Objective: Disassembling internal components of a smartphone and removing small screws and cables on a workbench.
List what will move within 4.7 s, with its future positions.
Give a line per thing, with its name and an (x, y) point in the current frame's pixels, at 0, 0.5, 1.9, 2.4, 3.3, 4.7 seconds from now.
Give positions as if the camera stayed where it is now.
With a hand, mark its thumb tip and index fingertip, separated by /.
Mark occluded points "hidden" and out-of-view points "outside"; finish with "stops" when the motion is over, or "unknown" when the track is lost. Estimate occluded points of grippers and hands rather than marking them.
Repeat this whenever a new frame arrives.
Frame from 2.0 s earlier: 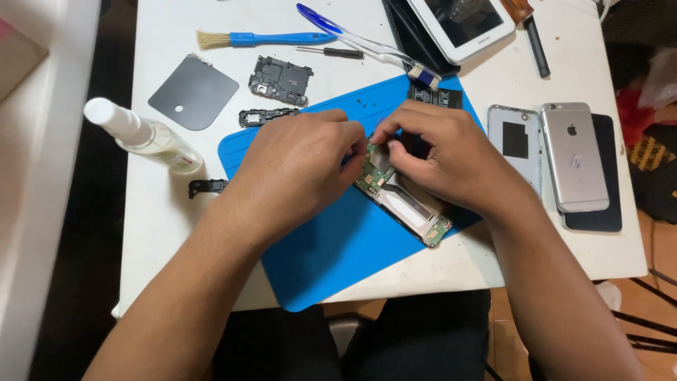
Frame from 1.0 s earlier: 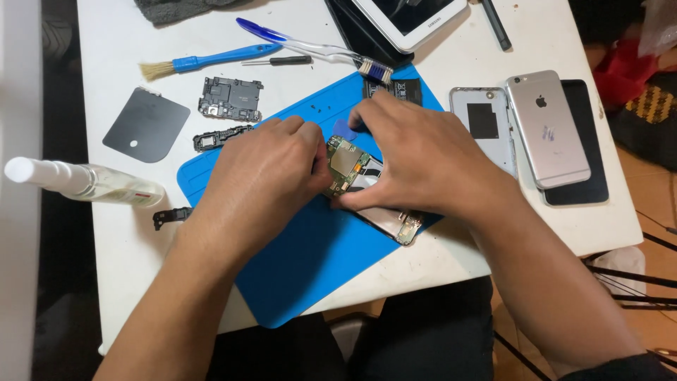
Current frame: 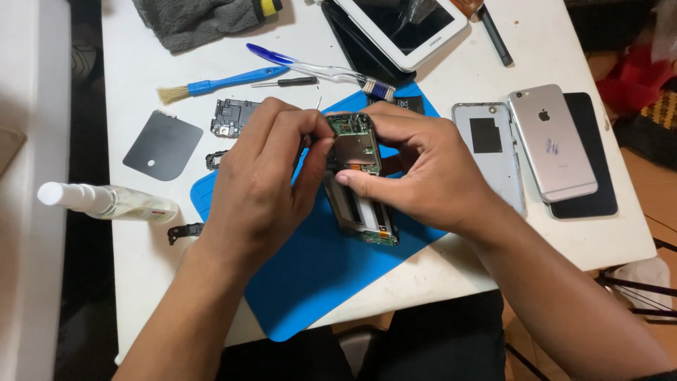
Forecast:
opened smartphone with green circuit board: (362, 182) (356, 179) (355, 174) (356, 169) (386, 208) (376, 223)
small black-handled screwdriver: (300, 146) (298, 148) (284, 141) (280, 138) hidden (294, 173)
left hand: (319, 136)/(321, 137) (323, 129)/(320, 129) (326, 127)/(318, 125) (317, 121)/(314, 119) (265, 221)/(259, 210) (319, 172)/(325, 182)
right hand: (338, 178)/(330, 140) (341, 175)/(328, 136) (345, 167)/(327, 123) (347, 160)/(336, 117) (359, 192)/(354, 161) (328, 179)/(330, 172)

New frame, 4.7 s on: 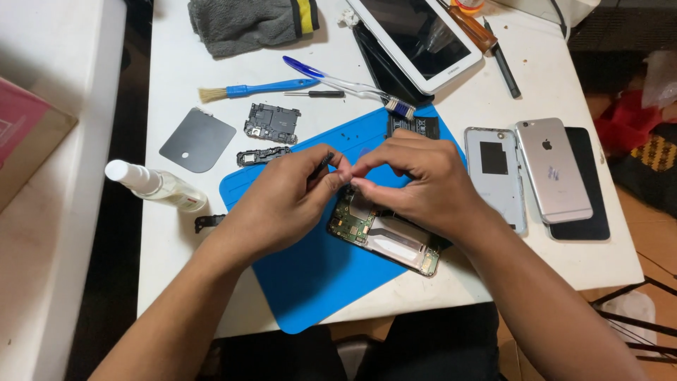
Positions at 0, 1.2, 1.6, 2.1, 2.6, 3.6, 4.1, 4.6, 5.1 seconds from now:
small black-handled screwdriver: (319, 173) (315, 169) (320, 186) (312, 204) (316, 219) (318, 212) (316, 212) (320, 212) (329, 206)
left hand: (342, 173)/(347, 183) (322, 174)/(326, 190) (328, 194)/(312, 216) (327, 199)/(314, 215) (332, 215)/(302, 229) (325, 203)/(320, 213) (324, 200)/(316, 211) (331, 205)/(328, 209) (346, 205)/(344, 205)
right hand: (351, 181)/(355, 174) (353, 202)/(348, 202) (351, 201)/(341, 194) (348, 199)/(348, 200) (348, 207)/(347, 199) (355, 202)/(354, 197) (358, 212)/(344, 198) (351, 214)/(344, 206) (360, 209)/(353, 203)

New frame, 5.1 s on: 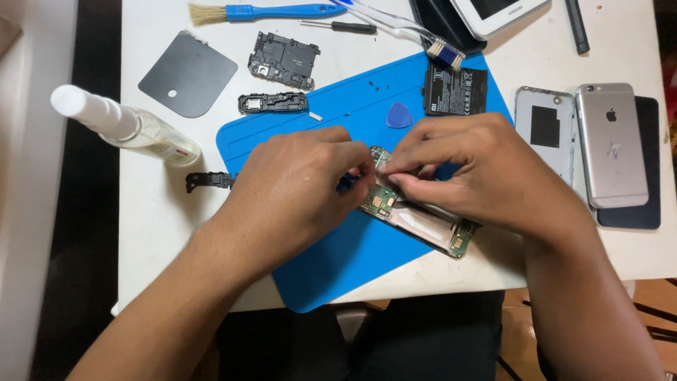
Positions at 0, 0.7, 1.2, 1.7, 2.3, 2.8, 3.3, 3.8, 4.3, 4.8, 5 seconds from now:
small black-handled screwdriver: (348, 178) (339, 171) hidden hidden (327, 156) (334, 164) (339, 172) (350, 158) (340, 165) (342, 149) (345, 144)
left hand: (369, 179)/(365, 178) (374, 177)/(379, 170) (377, 160)/(376, 147) (373, 160)/(375, 154) (291, 75)/(344, 149) (389, 146)/(416, 166) (402, 161)/(407, 141) (408, 161)/(412, 139) (387, 157)/(423, 140) (386, 150)/(392, 135) (395, 142)/(400, 128)
right hand: (389, 186)/(381, 178) (391, 165)/(394, 162) (380, 167)/(389, 159) (385, 154)/(392, 157) (405, 157)/(407, 149) (416, 145)/(417, 135) (413, 145)/(414, 135) (416, 133)/(415, 124) (407, 137)/(409, 130) (408, 134)/(407, 127) (414, 131)/(414, 123)

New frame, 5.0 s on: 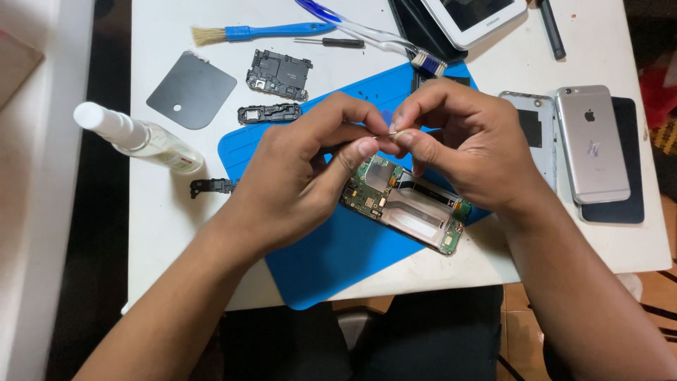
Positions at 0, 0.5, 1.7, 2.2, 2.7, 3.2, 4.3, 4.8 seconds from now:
opened smartphone with green circuit board: (406, 204) (406, 204) (406, 204) (406, 204) (424, 186) (414, 234) (409, 219) (411, 215)
small black-handled screwdriver: (333, 149) (335, 148) (328, 155) (319, 151) hidden hidden hidden hidden
left hand: (378, 146)/(382, 134) (375, 144)/(384, 136) (377, 153)/(374, 155) (370, 150)/(365, 156) (371, 193)/(365, 192) (395, 190)/(387, 205) (388, 186)/(384, 204) (401, 190)/(387, 193)
right hand: (399, 137)/(398, 129) (393, 136)/(392, 131) (378, 149)/(386, 144) (383, 209)/(394, 154) (387, 236)/(427, 178) (410, 276)/(416, 241) (412, 271)/(417, 246) (410, 268)/(416, 238)

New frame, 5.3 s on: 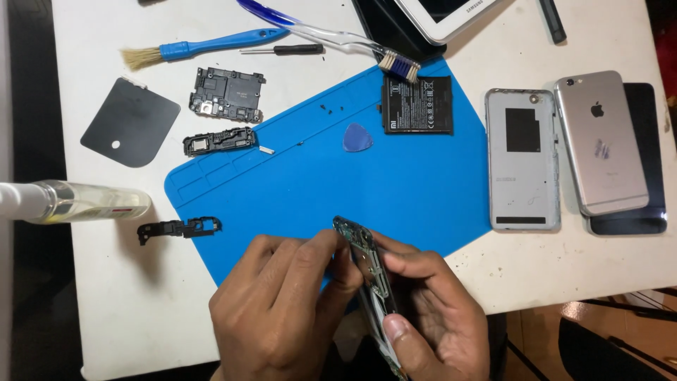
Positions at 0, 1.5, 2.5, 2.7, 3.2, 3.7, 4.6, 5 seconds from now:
opened smartphone with green circuit board: (372, 296) (377, 284) (373, 283) (373, 281) (371, 275) (378, 279) (376, 279) (378, 242)
small black-handled screwdriver: hidden hidden hidden hidden hidden (331, 241) (300, 218) (276, 210)
left hand: (355, 244)/(338, 243) (354, 225)/(349, 228) (357, 230)/(351, 219) (360, 230)/(355, 231) (316, 229)/(320, 214) (356, 224)/(346, 215) (318, 221)/(315, 223) (294, 204)/(295, 193)
right hand: (390, 320)/(380, 263) (404, 302)/(397, 248) (396, 298)/(396, 247) (395, 292)/(396, 241) (396, 274)/(409, 217) (397, 271)/(406, 222) (402, 264)/(399, 210) (421, 248)/(425, 171)

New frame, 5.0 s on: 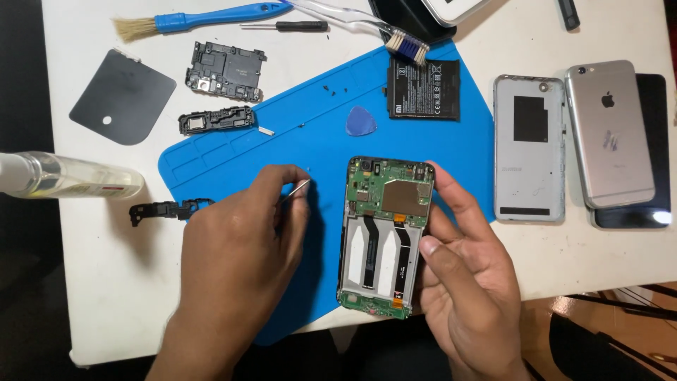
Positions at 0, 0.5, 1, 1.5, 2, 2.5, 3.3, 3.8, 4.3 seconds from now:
opened smartphone with green circuit board: (385, 236) (397, 228) (400, 222) (393, 231) stops
small black-handled screwdriver: (282, 201) (266, 178) (272, 134) (259, 95) (232, 82) (174, 54) (217, 78) (162, 91) (232, 126)
narrow black speaker module: (217, 120) (217, 120) (217, 120) (217, 120) (217, 120) (217, 120) (240, 107) (281, 125) (339, 161)
left hand: (301, 195)/(302, 184) (294, 174)/(321, 147) (315, 133)/(318, 110) (281, 116)/(269, 56) (257, 101)/(247, 85) (198, 75)/(202, 40) (217, 123)/(219, 106) (264, 119)/(180, 111) (311, 168)/(239, 151)
right hand: (428, 242)/(434, 166) (426, 243)/(450, 171) (425, 246)/(461, 169) (413, 248)/(422, 206) (342, 152)/(342, 142) (292, 180)/(295, 166) (401, 72)/(394, 52) (333, 111)/(315, 80) (337, 148)/(348, 104)

